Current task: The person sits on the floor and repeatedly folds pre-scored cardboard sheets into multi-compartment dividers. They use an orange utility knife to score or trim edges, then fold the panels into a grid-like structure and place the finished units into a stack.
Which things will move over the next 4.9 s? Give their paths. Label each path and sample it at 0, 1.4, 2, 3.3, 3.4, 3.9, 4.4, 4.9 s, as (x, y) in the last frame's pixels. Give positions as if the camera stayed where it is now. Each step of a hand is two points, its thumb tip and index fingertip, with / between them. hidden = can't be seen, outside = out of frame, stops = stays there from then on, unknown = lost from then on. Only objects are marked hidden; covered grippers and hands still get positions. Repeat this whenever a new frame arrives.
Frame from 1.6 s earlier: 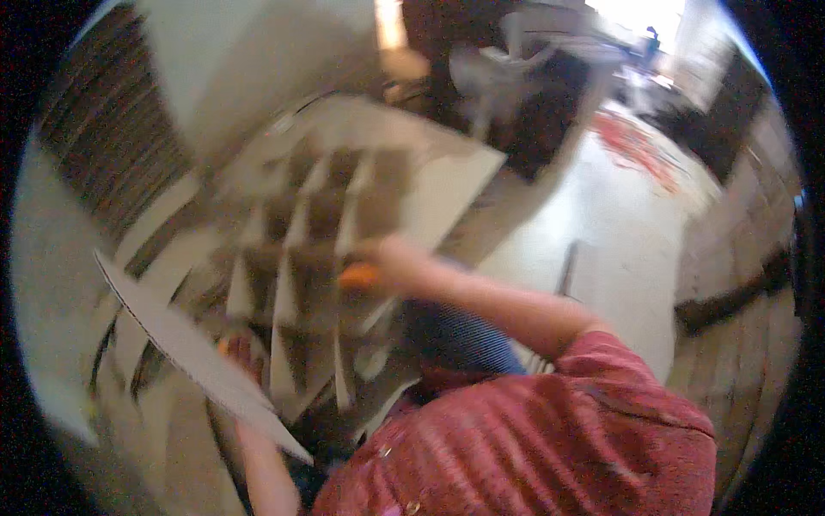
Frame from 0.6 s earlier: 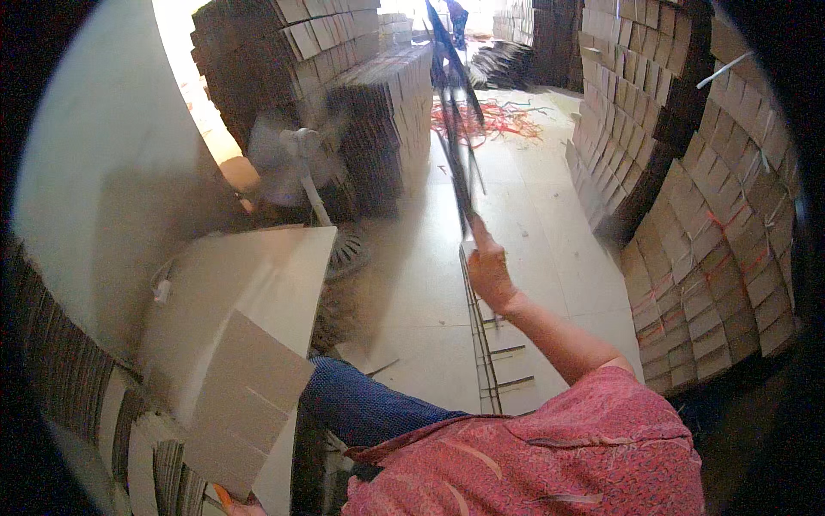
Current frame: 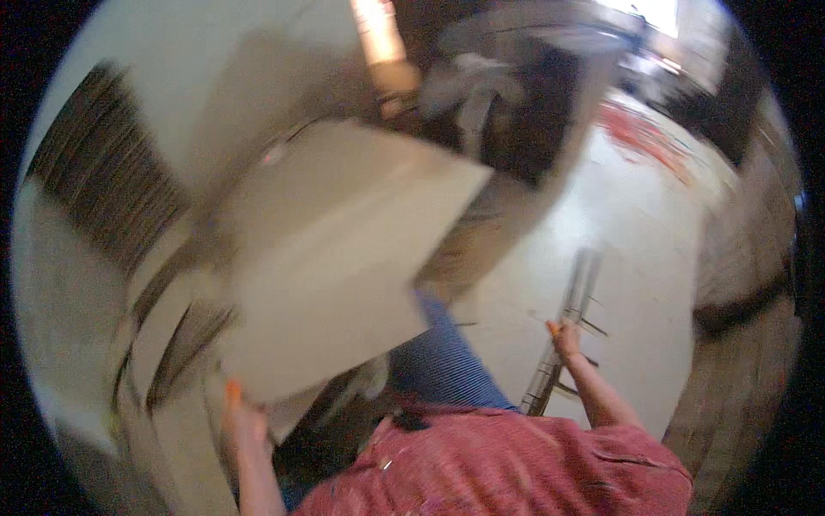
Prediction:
assembled cardboard grid divider: (563, 335) (438, 367) stops
short slotted cardboard strip: (322, 338) (228, 344) (248, 327) (235, 369) (218, 363) (234, 348) (238, 349) (259, 351)
long slotted cardboard strip: hidden (267, 474) (304, 447) (323, 443) (312, 454) (318, 440) (323, 439) (334, 434)
long slotted cardboard strip: hidden hidden hidden (243, 477) (228, 469) (303, 448) (311, 433) (299, 433)
left hand: (233, 384)/(236, 375) (232, 394)/(224, 401) (271, 365)/(275, 365) (210, 420)/(204, 405) (206, 409)/(203, 393) (255, 393)/(253, 378) (257, 396)/(257, 381) (242, 386)/(237, 374)
right hand: (545, 329)/(553, 326) (309, 348)/(310, 346) (316, 326)/(318, 325) (296, 346)/(278, 342) (285, 347)/(264, 343) (292, 339)/(272, 332) (282, 333)/(269, 329) (296, 337)/(291, 335)

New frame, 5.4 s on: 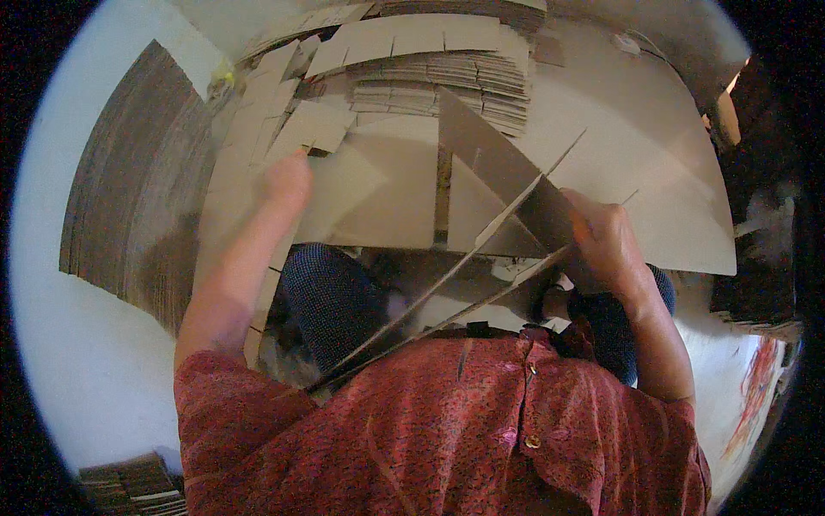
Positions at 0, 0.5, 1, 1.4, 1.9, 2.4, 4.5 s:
short slotted cardboard strip: (513, 178) (525, 162) (554, 166) (589, 164) (622, 120) hidden (666, 167)
long slotted cardboard strip: (470, 303) (485, 292) (504, 287) (522, 280) (542, 229) (537, 261) (537, 261)
long slotted cardboard strip: (451, 271) (470, 250) (504, 241) (521, 226) (548, 193) (559, 247) (559, 247)
long slotted cardboard strip: (273, 219) (385, 247) (445, 229) (492, 186) (532, 163) (530, 177) (573, 168)
short slotted cardboard strip: (402, 36) (402, 36) (402, 36) (402, 36) (427, 27) (638, 101) (615, 183)
left hand: (305, 168)/(299, 165) (429, 147)/(420, 145) (485, 159)/(477, 163) (505, 104)/(497, 97) (441, 42)/(446, 34) (515, 166)/(506, 154) (608, 224)/(595, 210)
right hand: (576, 216)/(562, 195) (589, 223)/(577, 190) (608, 215)/(596, 191) (628, 208)/(618, 183) (651, 132)/(659, 119) (696, 199)/(690, 192) (637, 245)/(633, 231)

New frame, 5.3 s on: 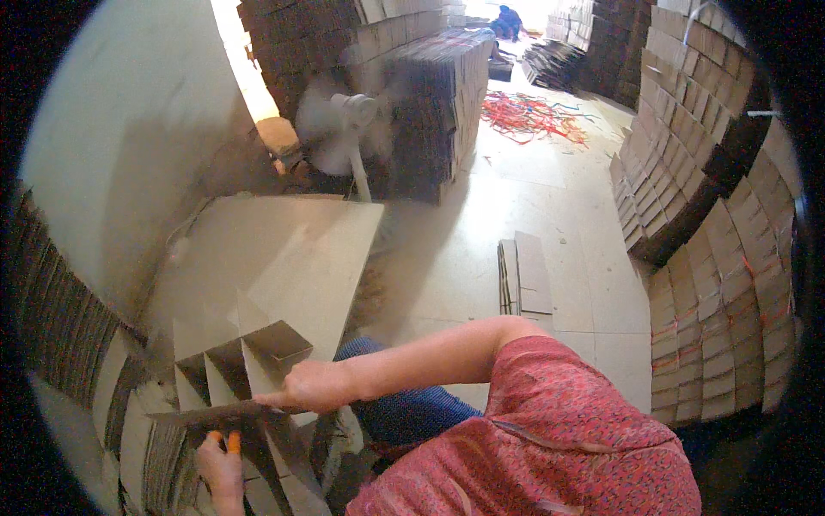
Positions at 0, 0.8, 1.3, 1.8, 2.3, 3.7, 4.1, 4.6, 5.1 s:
long slotted cardboard strip: (213, 432) (227, 465) (227, 465) (227, 465) (227, 465) (234, 491) (234, 468) (232, 460) (229, 455)
short slotted cardboard strip: (232, 413) (227, 403) (227, 389) (217, 405) stops
short slotted cardboard strip: (130, 410) (130, 410) (132, 431) (156, 416) (211, 445) (230, 455) (229, 447) (223, 441) (243, 424)
left hand: (231, 438)/(217, 437) (172, 417)/(160, 414) (156, 413)/(150, 409) (202, 420)/(183, 404) (158, 450)/(153, 445) (215, 475)/(202, 473) (220, 469)/(216, 465) (216, 456)/(210, 447) (206, 440)/(199, 433)
right hand: (292, 408)/(262, 397) (316, 350)/(274, 346) (310, 333)/(270, 331) (249, 341)/(246, 334) (296, 384)/(292, 377) (283, 399)/(242, 388) (260, 415)/(225, 416) (256, 410)/(221, 417) (268, 399)/(237, 404)

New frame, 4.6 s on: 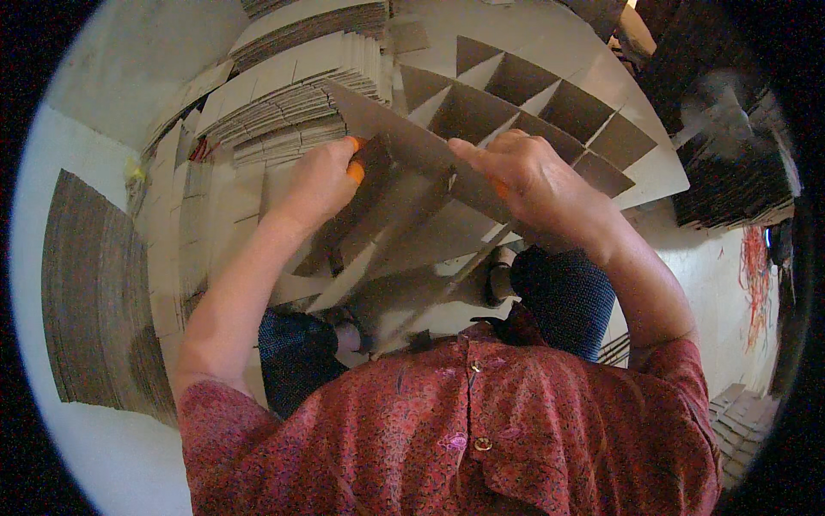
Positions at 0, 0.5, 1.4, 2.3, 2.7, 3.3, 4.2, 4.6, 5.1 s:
short slotted cardboard strip: (558, 97) (558, 97) (558, 97) (558, 97) (558, 97) (558, 97) (558, 97) (624, 72) hidden
long slotted cardboard strip: (496, 235) (496, 235) (496, 235) (496, 235) (496, 235) (496, 235) (496, 235) (560, 204) hidden
long slotted cardboard strip: (419, 213) (419, 213) (419, 213) (419, 213) (419, 213) (419, 213) (419, 213) (532, 141) hidden
long slotted cardboard strip: (363, 181) (371, 174) (367, 155) (367, 155) (367, 155) (367, 155) (434, 105) (461, 98) hidden
short slotted cardboard strip: (516, 121) (516, 121) (516, 121) (516, 121) (516, 121) (516, 121) (516, 121) (601, 91) hidden
short slotted cardboard strip: (438, 161) (457, 169) (506, 112) (517, 122) (521, 127) (521, 127) (521, 127) (522, 120) hidden
short slotted cardboard strip: (271, 72) (271, 72) (257, 86) (476, 119) (481, 126) (458, 163) (457, 167) (490, 192) hidden
left hand: (356, 162)/(359, 149) (369, 139)/(364, 127) (279, 81)/(281, 75) (331, 86)/(332, 82) (336, 103)/(338, 101) (351, 121)/(348, 118) (370, 165)/(384, 133) (355, 151)/(355, 128) (445, 178)/(472, 157)
right hand: (502, 177)/(456, 140) (504, 179)/(468, 147) (518, 117)/(517, 85) (601, 181)/(596, 174) (600, 175)/(602, 159) (561, 214)/(558, 207) (514, 184)/(471, 135) (523, 146)/(540, 98) (474, 198)/(507, 171)

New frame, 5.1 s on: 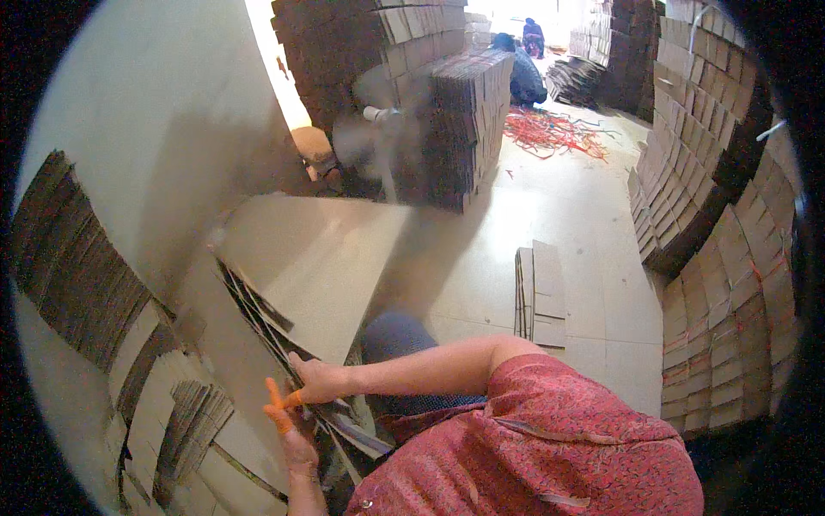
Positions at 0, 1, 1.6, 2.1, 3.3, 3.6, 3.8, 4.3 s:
left hand: (262, 407)/(273, 379) (291, 421)/(275, 410) (187, 390)/(165, 379) (174, 392)/(160, 385) unknown
right hand: (290, 399)/(298, 364) (549, 338)/(552, 329) (486, 344)/(489, 336) (368, 360)/(362, 353) (363, 366)/(361, 358) stops

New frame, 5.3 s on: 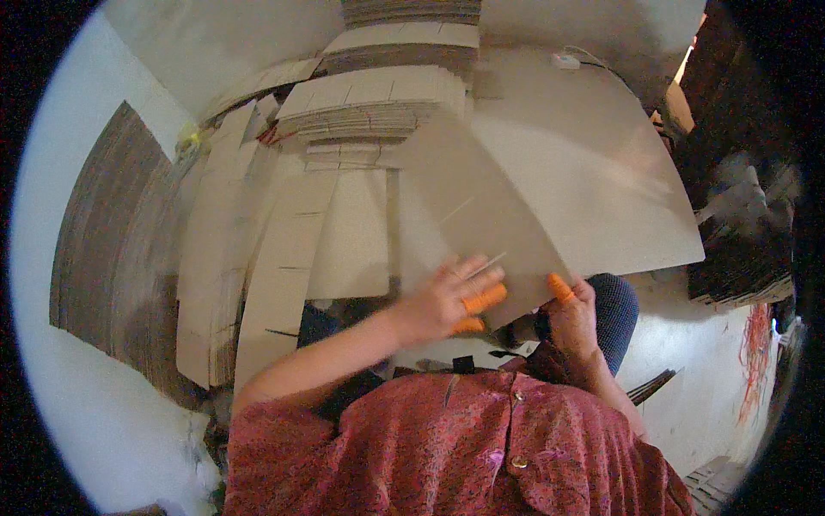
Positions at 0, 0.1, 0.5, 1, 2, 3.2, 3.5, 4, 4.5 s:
short slotted cardboard strip: (483, 219) (498, 211) (477, 187) (453, 182) (424, 205) (462, 199) (465, 198) (465, 197) (467, 173)
long slotted cardboard strip: (284, 268) (284, 268) (277, 279) (375, 333) (400, 331) (395, 356) (397, 356) (402, 352) (429, 347)
long slotted cardboard strip: (217, 219) (217, 219) (217, 219) (217, 219) (214, 199) (189, 247) (213, 257) (216, 245) (354, 313)
left hand: (471, 312)/(487, 284) (425, 269)/(417, 231) (311, 215)/(304, 219) (450, 249)/(441, 243) (241, 221)/(217, 209) (148, 292)/(152, 280) (167, 310)/(171, 302) (274, 213)/(261, 202) (413, 228)/(408, 225)
right hand: (552, 279)/(543, 274) (560, 283)/(552, 279) (554, 272)/(554, 275) (543, 249)/(543, 251) (487, 237)/(487, 207) (521, 236)/(515, 221) (527, 238)/(520, 219) (530, 239)/(516, 205) (546, 243)/(532, 198)

